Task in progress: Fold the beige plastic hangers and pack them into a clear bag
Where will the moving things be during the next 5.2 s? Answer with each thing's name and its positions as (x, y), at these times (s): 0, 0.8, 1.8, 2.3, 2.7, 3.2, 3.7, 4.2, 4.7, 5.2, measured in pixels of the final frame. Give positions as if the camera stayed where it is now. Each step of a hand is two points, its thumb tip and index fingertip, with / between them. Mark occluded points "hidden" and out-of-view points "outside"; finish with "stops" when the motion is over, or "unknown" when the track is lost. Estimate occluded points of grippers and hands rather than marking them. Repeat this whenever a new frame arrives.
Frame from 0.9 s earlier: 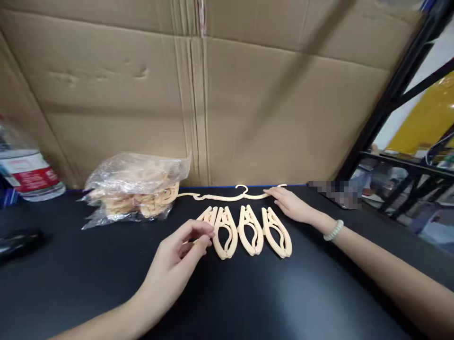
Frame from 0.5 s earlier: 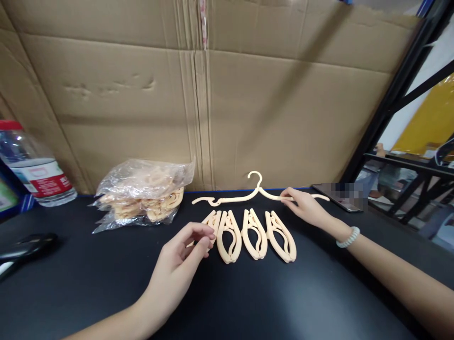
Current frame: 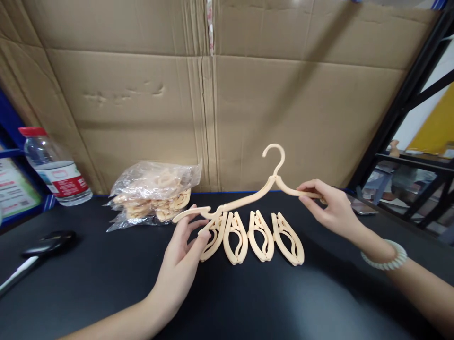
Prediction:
beige folding hanger: (273, 182) (244, 206) (242, 205) (246, 209) (258, 265) (248, 265) (251, 266) (249, 267) (286, 219) (310, 238)
left hand: (208, 226)/(201, 209) (217, 229)/(218, 224) (218, 230)/(209, 215) (219, 229)/(200, 210) (232, 244)/(226, 236) (236, 255)/(233, 246) (238, 261)/(239, 248) (241, 258)/(235, 256) (235, 257)/(241, 251) (239, 290)/(252, 268)
right hand: (301, 196)/(299, 193) (288, 208)/(289, 207) (289, 209)/(283, 196) (293, 203)/(288, 193) (283, 213)/(293, 214) (270, 276)/(248, 257) (273, 302)/(246, 263) (268, 293)/(264, 293) (287, 208)/(295, 224) (300, 223)/(316, 232)

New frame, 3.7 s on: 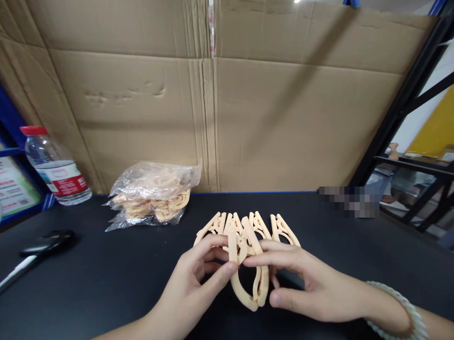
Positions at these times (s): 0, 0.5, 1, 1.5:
beige folding hanger: (249, 267) (247, 268) (284, 219) (305, 232)
left hand: (236, 262)/(238, 249) (239, 259)/(233, 257) (234, 258)/(239, 252) (237, 291)/(250, 269)
right hand: (271, 304)/(244, 264) (267, 294)/(262, 295) (286, 209)/(294, 226) (299, 225)/(315, 234)

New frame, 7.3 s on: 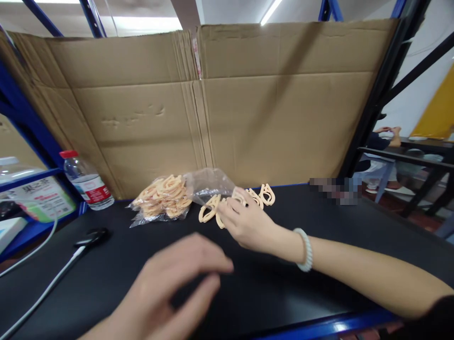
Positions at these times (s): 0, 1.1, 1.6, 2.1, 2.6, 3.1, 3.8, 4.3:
beige folding hanger: (267, 195) (280, 202) (284, 214) (240, 241) (241, 214) (246, 225) stops
beige folding hanger: (255, 197) (255, 197) (255, 197) (255, 197) (255, 197) (255, 200) (290, 210) (251, 274)
clear plastic bag: (211, 185) (235, 237) (242, 240) (239, 237) (233, 236) (239, 242) stops
right hand: (227, 221)/(218, 215) (289, 204)/(277, 202) (294, 213)/(292, 208) (241, 278)/(237, 272) (234, 247)/(242, 250) (260, 195)/(246, 193) (303, 203)/(299, 204) (259, 282)/(253, 301)

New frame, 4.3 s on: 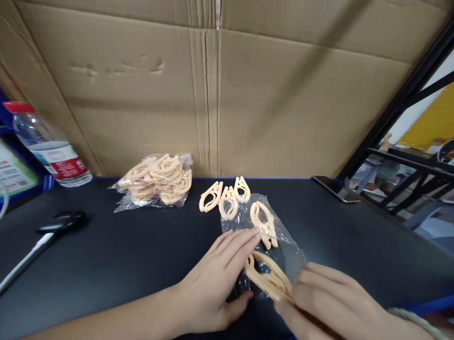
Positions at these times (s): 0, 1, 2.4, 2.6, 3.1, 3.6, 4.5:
beige folding hanger: (270, 278) (249, 231) (237, 217) stops
beige folding hanger: (242, 189) (242, 189) (263, 190) (289, 190) (288, 269) (273, 223) (269, 223)
beige folding hanger: (228, 203) (228, 203) (228, 203) (228, 203) (228, 203) (228, 203) (247, 193)
left hand: (243, 292)/(265, 242) (241, 311)/(275, 261) (238, 291)/(269, 251) (239, 286)/(270, 250) (240, 276)/(263, 235) (240, 284)/(271, 250) (242, 290)/(267, 252)
right hand: (297, 299)/(283, 317) (255, 298)/(250, 288) (275, 190)/(269, 191) (306, 185)/(300, 185) (317, 311)/(293, 306) (271, 249)/(280, 257) (257, 192)/(252, 193)

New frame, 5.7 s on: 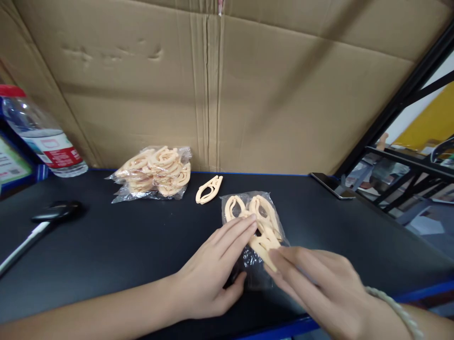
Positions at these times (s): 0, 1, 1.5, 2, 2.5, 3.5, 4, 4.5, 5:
beige folding hanger: (262, 243) (234, 207) stops
beige folding hanger: (209, 190) (207, 191) (262, 184) (282, 258) (260, 199) (264, 229) (260, 209) stops
clear plastic bag: (254, 236) (259, 240) (260, 238) (259, 233) (254, 206) (263, 224) (255, 225) (260, 224) (256, 215)
left hand: (236, 272)/(261, 230) (243, 285)/(261, 247) (238, 274)/(263, 245) (237, 264)/(261, 228) (237, 259)/(265, 240) (240, 258)/(243, 258) (228, 254)/(235, 257) (227, 248)/(230, 251) (220, 231)/(219, 238)
right hand: (284, 271)/(268, 274) (220, 181)/(208, 181) (281, 182)/(273, 181) (320, 298)/(295, 301) (278, 232)/(276, 237) (261, 263)/(265, 265) (260, 224)/(261, 225) (296, 214)/(285, 218) (293, 251)/(284, 229)

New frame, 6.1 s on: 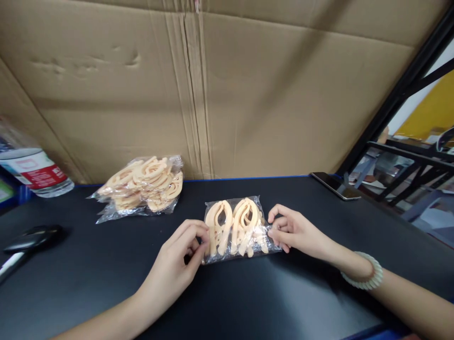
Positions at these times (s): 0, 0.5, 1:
left hand: (205, 241)/(207, 247) (205, 248)/(210, 252) (207, 256)/(212, 254)
right hand: (266, 234)/(273, 226) (269, 251)/(264, 244) (272, 244)/(274, 250)

